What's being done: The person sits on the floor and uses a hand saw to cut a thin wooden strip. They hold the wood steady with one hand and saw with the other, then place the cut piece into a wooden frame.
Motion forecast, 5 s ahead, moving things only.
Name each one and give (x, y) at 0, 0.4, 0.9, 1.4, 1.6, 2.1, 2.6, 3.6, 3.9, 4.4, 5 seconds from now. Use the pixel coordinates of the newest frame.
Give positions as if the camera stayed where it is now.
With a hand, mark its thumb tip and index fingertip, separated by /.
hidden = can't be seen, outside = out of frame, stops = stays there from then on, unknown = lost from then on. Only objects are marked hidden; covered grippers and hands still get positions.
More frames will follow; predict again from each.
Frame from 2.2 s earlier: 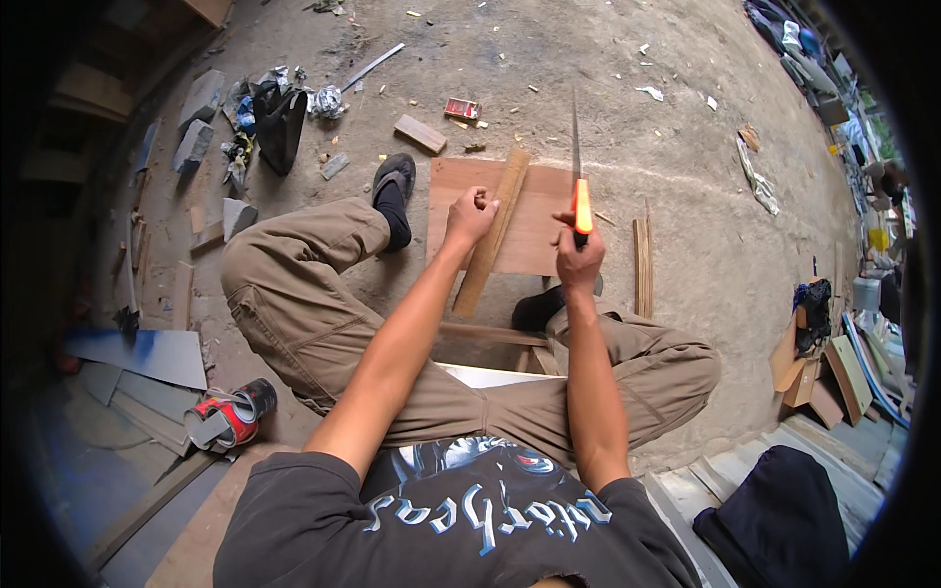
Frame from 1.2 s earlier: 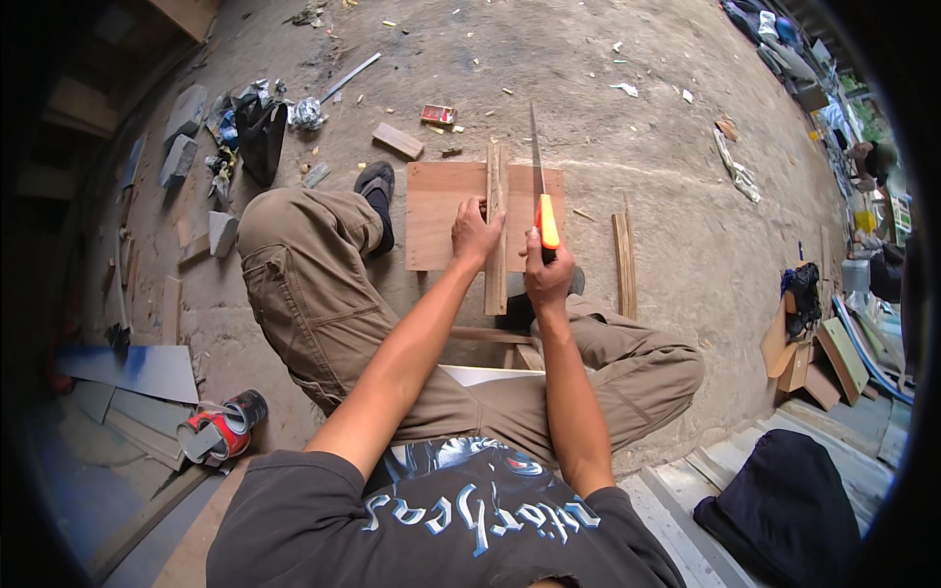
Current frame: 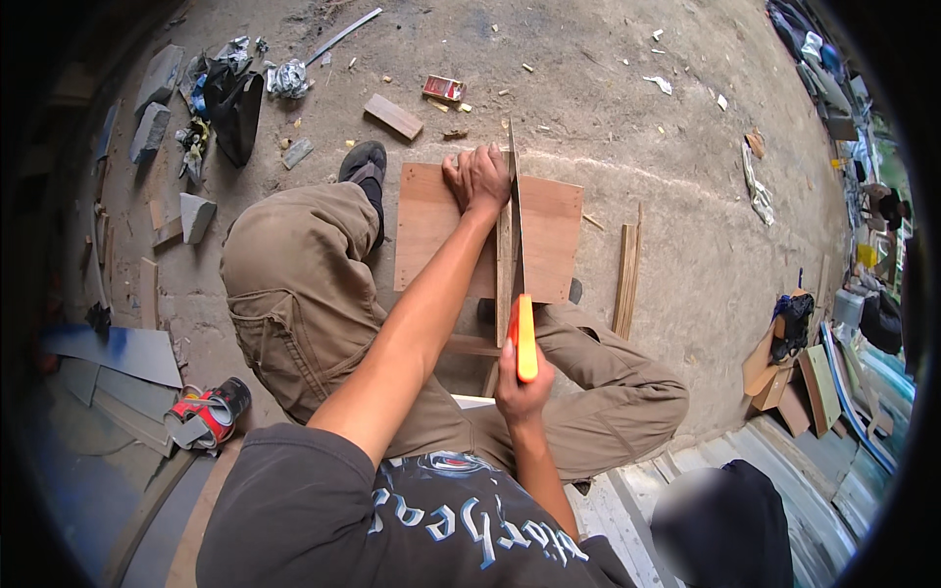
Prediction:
hand saw with orange-yellow handle: (520, 272) (523, 274) (530, 283) (532, 228) (525, 269) (523, 293) (525, 240) (523, 251) (528, 207) (526, 184) (590, 199)
thin wooden strip: (506, 250) (504, 252) (506, 255) (507, 257) (505, 255) (503, 255) (501, 256) (501, 256) (502, 257) (501, 255) (547, 264)
left hand: (495, 147)/(492, 156) (495, 149)/(492, 159) (497, 152)/(493, 163) (499, 154)/(495, 163) (495, 154)/(492, 164) (495, 154)/(491, 163) (493, 154)/(491, 163) (494, 152)/(491, 166) (499, 153)/(494, 164) (503, 155)/(499, 166) (568, 191)/(559, 161)
right hand: (507, 342)/(507, 347) (510, 348)/(512, 350) (518, 354)/(519, 354) (521, 299)/(522, 310) (512, 344)/(513, 347) (511, 367)/(512, 366) (512, 310)/(515, 321) (507, 321)/(507, 322) (512, 284)/(516, 295) (514, 237)/(513, 252) (573, 243)/(570, 247)

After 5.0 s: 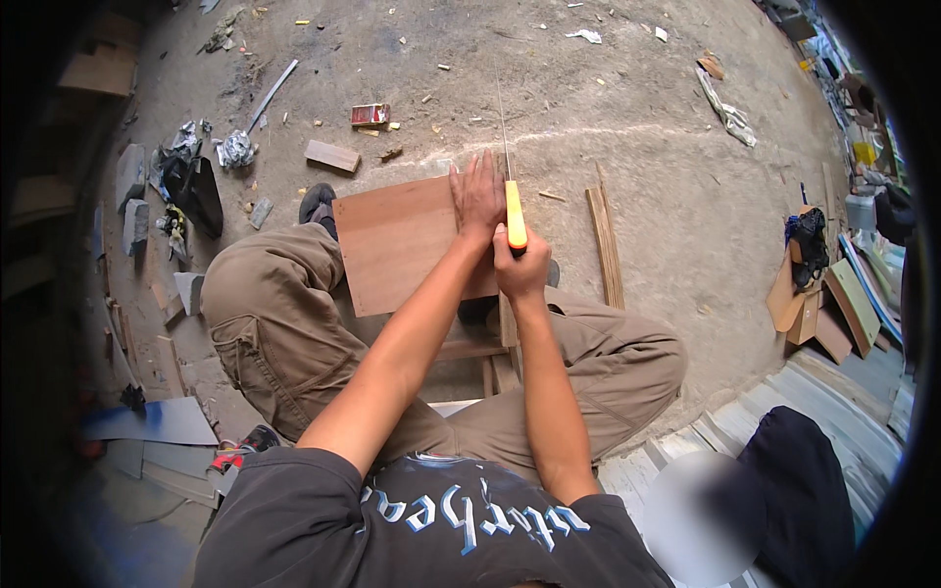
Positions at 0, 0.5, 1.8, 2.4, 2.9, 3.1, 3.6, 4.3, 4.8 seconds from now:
hand saw with orange-yellow handle: (509, 176) (521, 237) (530, 226) (527, 222) (533, 282) (529, 199) (531, 207) (533, 263) (532, 197)
left hand: (502, 175)/(485, 148) (497, 181)/(483, 156) (496, 154)/(495, 154) (496, 155)/(493, 156) (492, 154)/(490, 155) (498, 157)/(496, 158) stops
right hand: (502, 226)/(505, 231) (514, 300)/(515, 304) (524, 296)/(526, 301) (520, 291)/(522, 300) (527, 343)/(525, 333) (524, 273)/(523, 280) (523, 277)/(525, 283) (526, 335)/(527, 336) (523, 275)/(525, 287)

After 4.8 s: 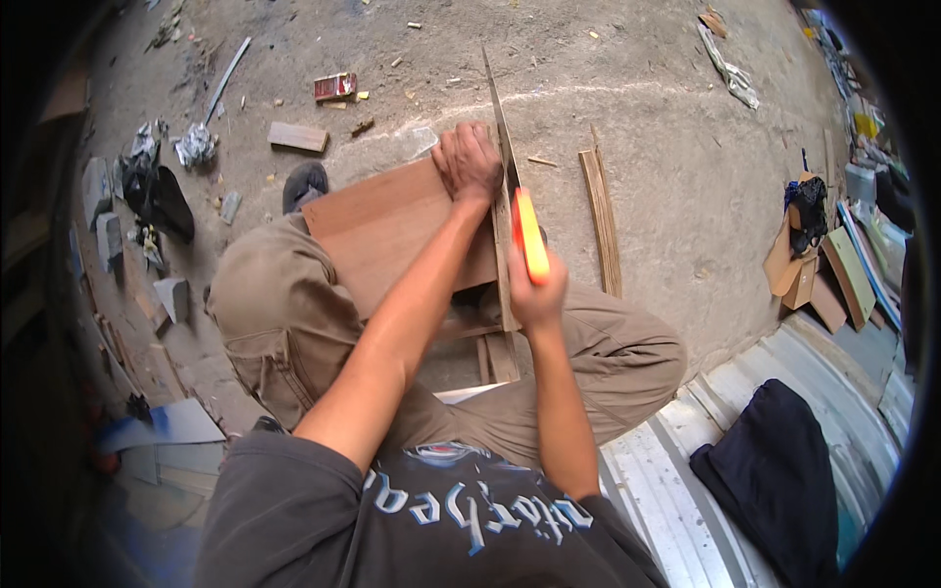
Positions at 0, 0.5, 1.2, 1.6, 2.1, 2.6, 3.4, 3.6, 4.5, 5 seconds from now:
hand saw with orange-yellow handle: (518, 179) (514, 162) (518, 273) (519, 304) (520, 234) (518, 180) (519, 190) (515, 181) (509, 238) (516, 283)
right hand: (512, 269)/(514, 280) (510, 239)/(511, 249) (515, 333)/(515, 335) (516, 372)/(517, 365) (515, 314)/(514, 317) (509, 267)/(511, 277) (514, 262)/(513, 267) (508, 259)/(510, 270) (502, 301)/(505, 312) (508, 348)/(508, 341)

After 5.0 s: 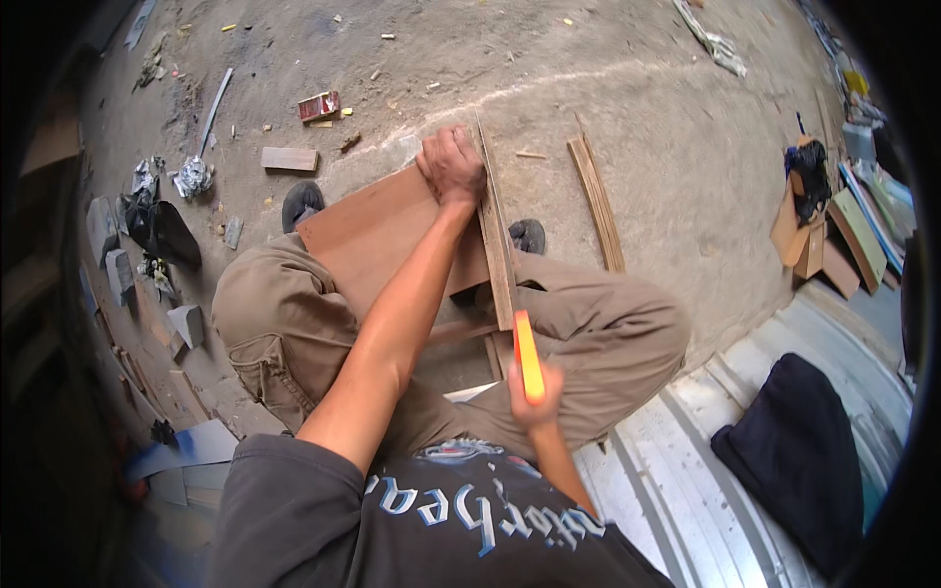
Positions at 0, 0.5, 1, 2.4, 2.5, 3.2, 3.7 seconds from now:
hand saw with orange-yellow handle: (513, 282) (514, 299) (512, 266) (506, 202) (501, 171) (514, 263) (508, 223)
right hand: (508, 348)/(509, 341) (509, 348)/(508, 343) (510, 326)/(511, 329) (500, 284)/(505, 293) (496, 254)/(501, 266) (512, 330)/(515, 335) (507, 302)/(512, 309)

